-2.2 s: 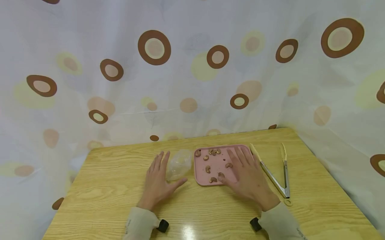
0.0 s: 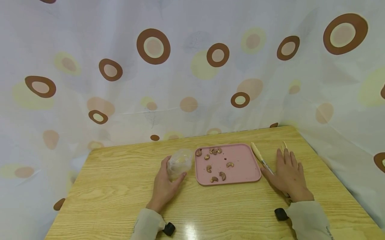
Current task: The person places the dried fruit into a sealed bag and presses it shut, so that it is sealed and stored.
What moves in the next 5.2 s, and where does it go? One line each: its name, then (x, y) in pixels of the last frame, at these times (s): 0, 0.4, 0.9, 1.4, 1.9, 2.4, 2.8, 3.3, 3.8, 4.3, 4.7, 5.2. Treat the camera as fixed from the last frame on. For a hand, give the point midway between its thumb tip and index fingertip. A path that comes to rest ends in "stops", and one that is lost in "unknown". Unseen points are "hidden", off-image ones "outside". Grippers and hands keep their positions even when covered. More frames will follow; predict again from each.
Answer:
metal tongs with cream tips: (275, 166) (275, 168) (277, 169) (277, 169) (279, 169) (277, 168) (278, 165) (274, 160) (263, 157) (255, 163) (251, 163) (251, 164)
right hand: (271, 157) (273, 158) (277, 160) (275, 167) (276, 165) (276, 166) (278, 160) (275, 156) (265, 158) (260, 166) stops

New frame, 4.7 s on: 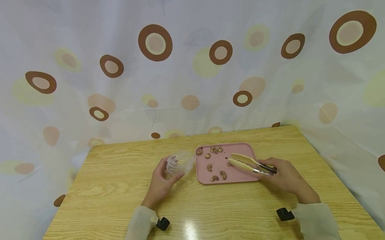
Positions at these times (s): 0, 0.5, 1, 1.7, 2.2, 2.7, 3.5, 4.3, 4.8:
metal tongs with cream tips: (257, 167) (257, 167) (257, 168) (257, 170) (258, 169) (257, 167) (256, 165) (243, 165) (235, 166)
brown cashew nut: (230, 164) (230, 164) (230, 164) (229, 165) (229, 164) (228, 161) (227, 158) (213, 159) (205, 161)
right hand: (259, 167) (259, 168) (259, 168) (257, 171) (258, 170) (258, 168) (256, 166) (244, 165) (237, 166)

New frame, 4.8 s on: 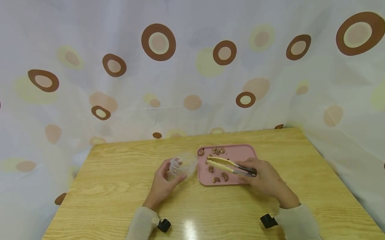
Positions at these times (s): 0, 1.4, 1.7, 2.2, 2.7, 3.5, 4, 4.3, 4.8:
metal tongs with cream tips: (237, 167) (217, 167) (214, 167) (212, 166) (211, 166) (219, 164) (224, 164) (228, 165) (233, 168)
brown cashew nut: (207, 162) (187, 162) (182, 162) stops
right hand: (239, 168) (222, 166) (219, 166) (216, 165) (215, 166) (222, 164) (227, 164) (230, 165) (236, 167)

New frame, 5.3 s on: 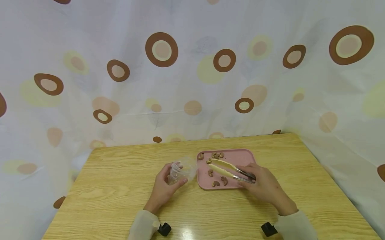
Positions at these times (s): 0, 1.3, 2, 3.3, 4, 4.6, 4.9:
metal tongs with cream tips: (237, 173) (243, 181) (244, 183) (243, 177) (237, 171) (233, 170) (229, 168)
brown cashew nut: (224, 180) (224, 180) (225, 183) (224, 177) (218, 173) (213, 170) (209, 168)
right hand: (239, 172) (245, 180) (245, 181) (245, 176) (239, 172) (235, 170) (231, 168)

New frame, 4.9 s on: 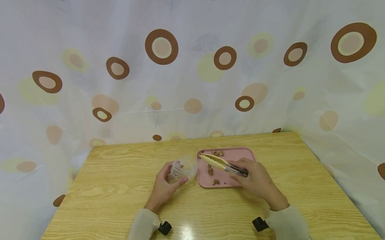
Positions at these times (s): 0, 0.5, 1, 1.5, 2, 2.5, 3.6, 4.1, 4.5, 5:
metal tongs with cream tips: (229, 167) (222, 166) (213, 164) (209, 165) (206, 166) (208, 166) (218, 164) (222, 164) (227, 166) (230, 168)
brown cashew nut: (209, 167) (203, 164) (193, 164) (189, 165) (188, 176) stops
right hand: (231, 167) (225, 165) (215, 164) (212, 165) (210, 166) (211, 165) (221, 164) (225, 164) (230, 165) (233, 168)

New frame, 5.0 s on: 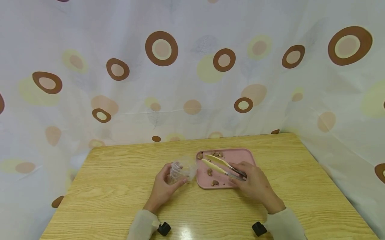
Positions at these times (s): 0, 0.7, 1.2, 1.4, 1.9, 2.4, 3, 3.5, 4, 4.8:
metal tongs with cream tips: (229, 169) (231, 174) (230, 175) (230, 175) (230, 175) (230, 176) (231, 175) (231, 173) (229, 172) (222, 174)
right hand: (232, 169) (233, 174) (233, 174) (232, 174) (232, 175) (232, 175) (233, 174) (234, 172) (232, 170) (225, 173)

